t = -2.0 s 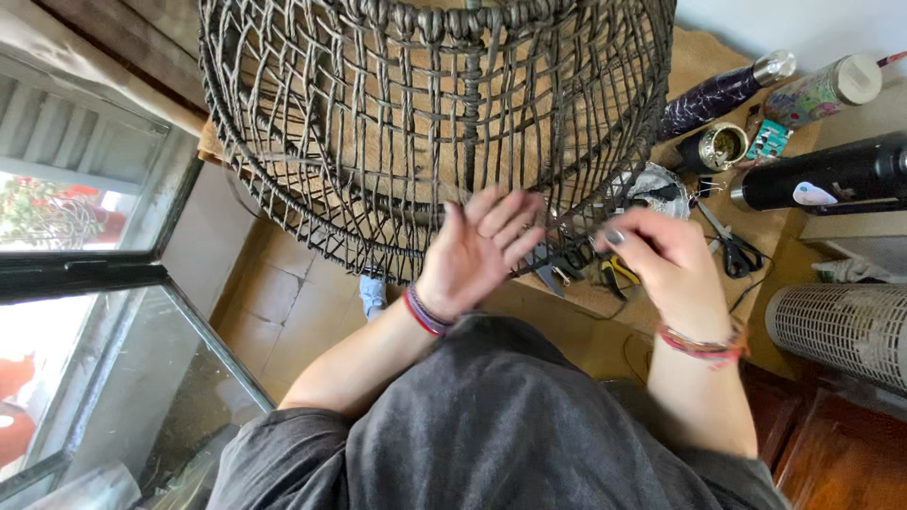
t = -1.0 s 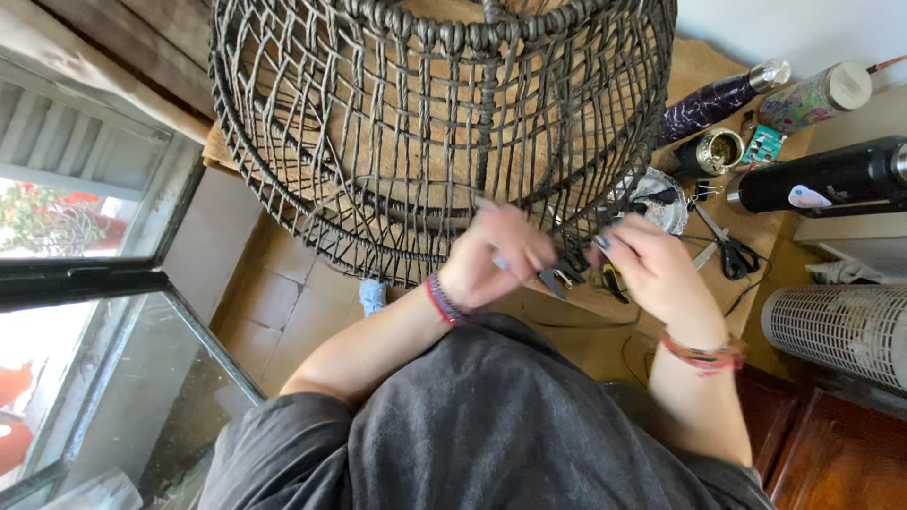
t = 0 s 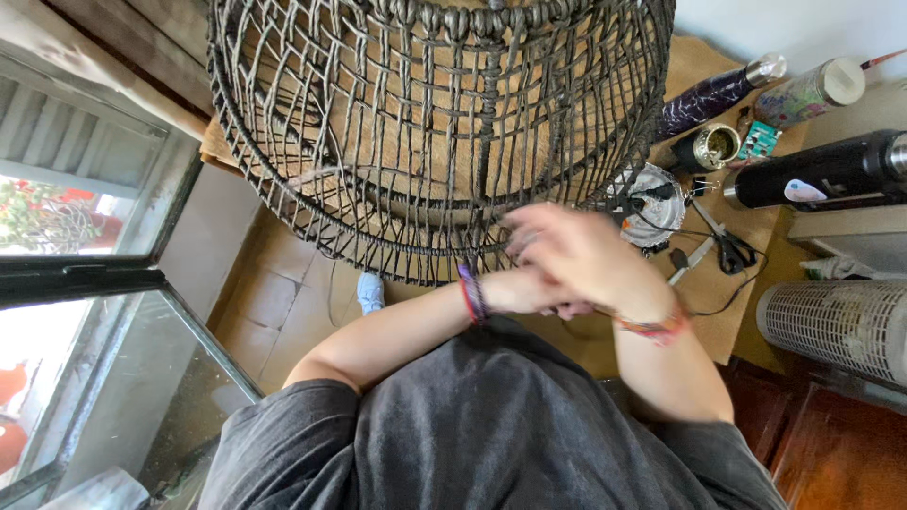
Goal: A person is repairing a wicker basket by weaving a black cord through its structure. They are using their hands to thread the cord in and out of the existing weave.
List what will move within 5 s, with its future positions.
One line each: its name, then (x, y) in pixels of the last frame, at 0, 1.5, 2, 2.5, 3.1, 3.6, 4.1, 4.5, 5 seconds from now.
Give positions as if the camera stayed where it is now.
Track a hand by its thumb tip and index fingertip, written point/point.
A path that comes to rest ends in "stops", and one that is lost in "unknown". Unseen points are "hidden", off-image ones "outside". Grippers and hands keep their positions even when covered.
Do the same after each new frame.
black weaving cord: (496, 213) (493, 197) (523, 194) (567, 192) (565, 211) (437, 187) (476, 185) (457, 177) (465, 178)
left hand: (593, 294)/(585, 309) (562, 264)/(570, 288) (543, 209)/(576, 212) (491, 210)/(540, 180) (516, 202)/(533, 249) (355, 245)/(325, 220) (237, 220)/(179, 142) (220, 255)/(212, 194) (269, 173)/(274, 163)
right hand: (530, 243)/(508, 217) (524, 209)/(509, 196) (588, 208)/(582, 199) (645, 198)/(641, 216) (615, 205)/(597, 200) (481, 192)/(485, 190) (613, 190)/(613, 204) (636, 205)/(627, 199) (624, 183)/(618, 206)

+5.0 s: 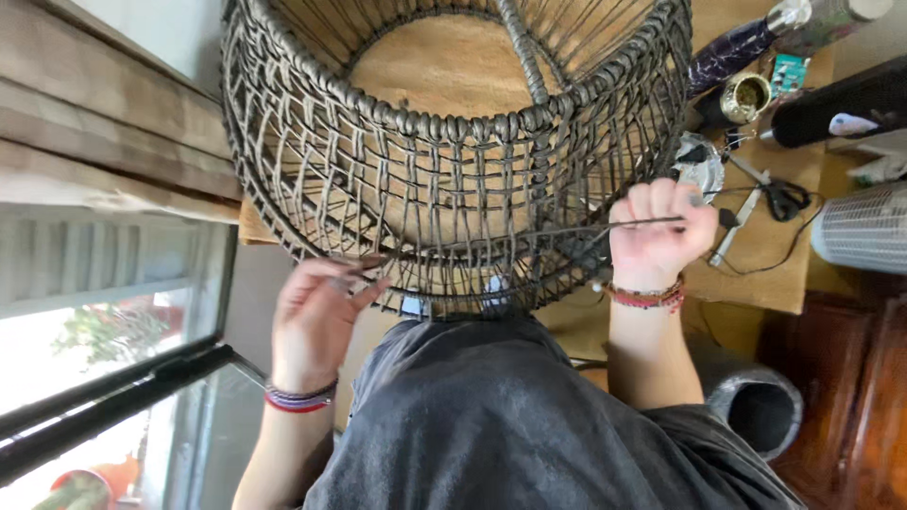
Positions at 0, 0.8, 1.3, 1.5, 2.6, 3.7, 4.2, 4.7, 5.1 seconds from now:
dark woven wicker basket: (456, 149) (456, 149) (471, 164) (473, 163) (474, 162) (439, 166) (445, 170) (455, 168) (455, 162)
black weaving cord: (524, 237) (508, 236) (542, 219) (541, 222) (512, 250) (493, 233) (500, 237) (503, 229) (521, 217)
left hand: (340, 278)/(344, 269) (386, 263)/(397, 258) (416, 256)/(391, 250) (428, 256)/(406, 252) (426, 274)/(429, 246) (410, 221)/(405, 216) (411, 219)/(413, 221) (424, 265)/(418, 254) (435, 269)/(422, 248)
right hand: (687, 203)/(681, 222) (608, 221)/(608, 220) (653, 199)/(658, 200) (637, 219)/(636, 221) (554, 238)/(587, 256) (560, 234)/(561, 231) (557, 234)/(553, 239) (551, 225)/(568, 229) (565, 212)/(593, 229)

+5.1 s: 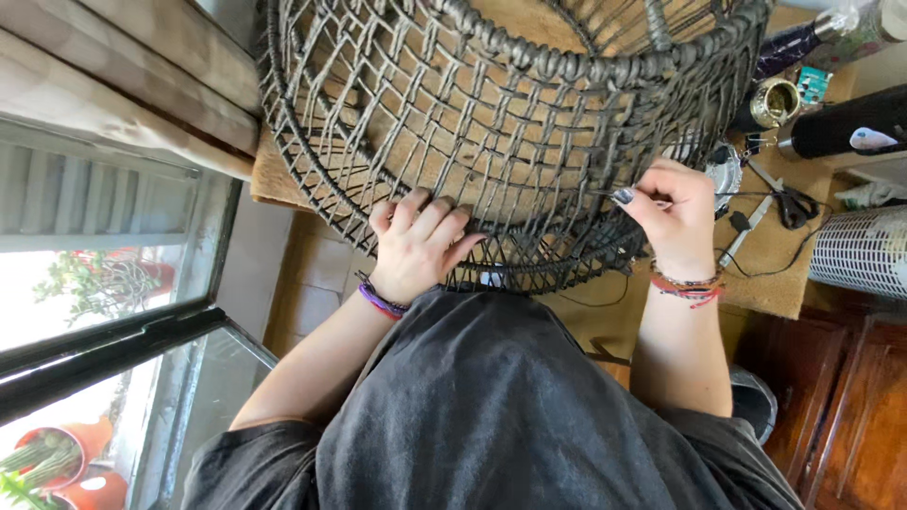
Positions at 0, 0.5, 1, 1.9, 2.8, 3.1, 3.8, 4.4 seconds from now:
dark woven wicker basket: (507, 127) (505, 111) (480, 122) (521, 172) (540, 185) (538, 181) (526, 163) (488, 141)
black weaving cord: (567, 191) (597, 198) (607, 189) (606, 197) (607, 181) (613, 185) (619, 180) (622, 189)
left hand: (482, 235)/(469, 213) (463, 219)/(446, 167) (462, 216)/(446, 163) (550, 226)/(530, 190) (567, 247)/(539, 195) (565, 238)/(552, 183) (505, 220)/(482, 159) (319, 174)/(328, 145)
right hand: (616, 188)/(640, 209) (621, 199)/(659, 224) (627, 184)/(660, 221) (615, 190)/(653, 212) (618, 171)/(653, 204) (624, 173)/(661, 205) (634, 167)/(660, 198) (643, 177)/(657, 203)

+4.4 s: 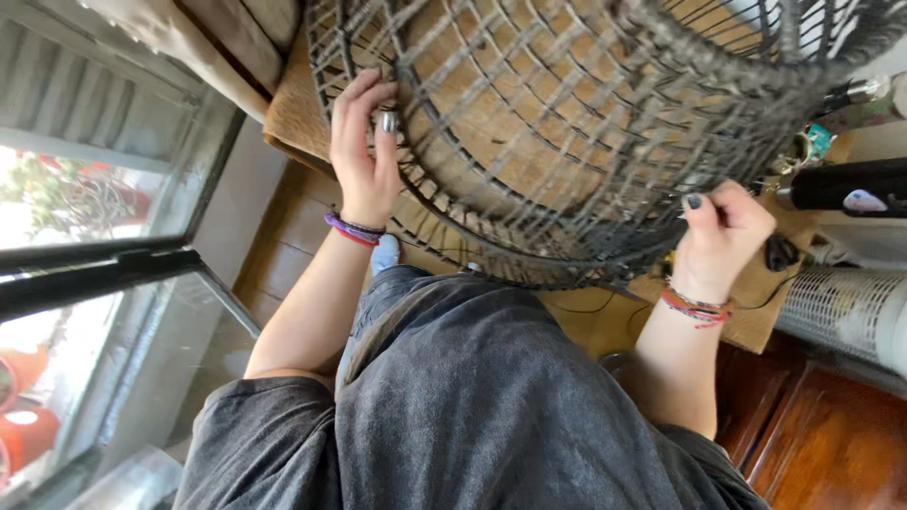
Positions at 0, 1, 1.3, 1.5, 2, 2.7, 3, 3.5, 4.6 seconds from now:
dark woven wicker basket: (567, 120) (497, 62) (496, 67) (487, 59) (476, 42) (479, 48) (493, 60) (501, 74) (502, 71)
black weaving cord: (673, 198) (650, 264) stops
left hand: (383, 118)/(393, 89) (346, 82)/(351, 78) (353, 78)/(358, 76) (330, 64)/(335, 62) (377, 62)/(384, 59) (315, 68)/(331, 83) (351, 112)/(350, 106) (362, 115)/(361, 116) (328, 93)/(337, 98)
right hand: (695, 191)/(698, 219) (397, 76)/(400, 47) (396, 68)/(397, 37) (395, 71)/(400, 43) outside/(397, 12) (406, 30)/(402, 34) (416, 44)/(420, 51) (414, 36)/(425, 60) (416, 63)/(416, 63)

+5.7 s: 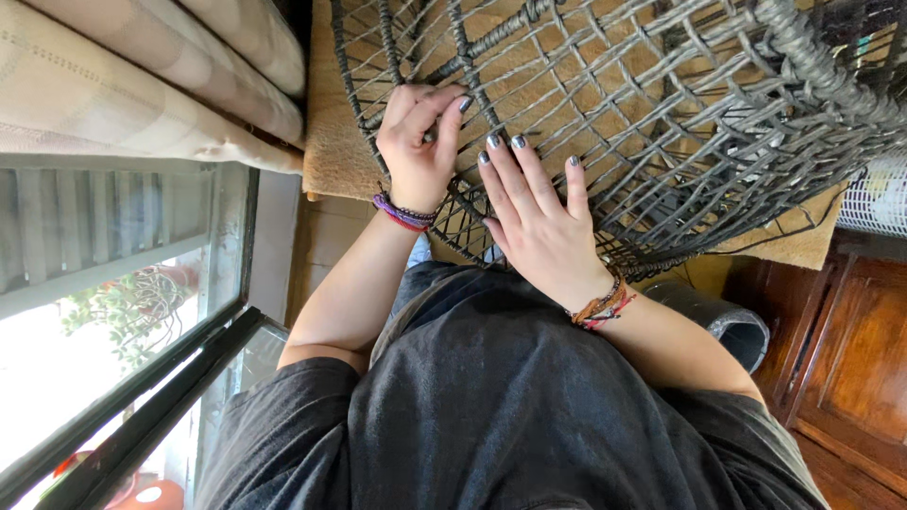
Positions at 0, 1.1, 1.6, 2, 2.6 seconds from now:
dark woven wicker basket: (602, 111) (609, 115) (611, 132) (611, 152) (613, 162)
left hand: (459, 100)/(463, 91) (504, 82)/(499, 77) (465, 143)/(484, 121) (507, 196)/(510, 191) (472, 204)/(477, 200)
right hand: (487, 217)/(483, 160) (499, 195)/(521, 129) (609, 213)/(596, 182) (576, 153)/(564, 172) (560, 166)/(557, 180)

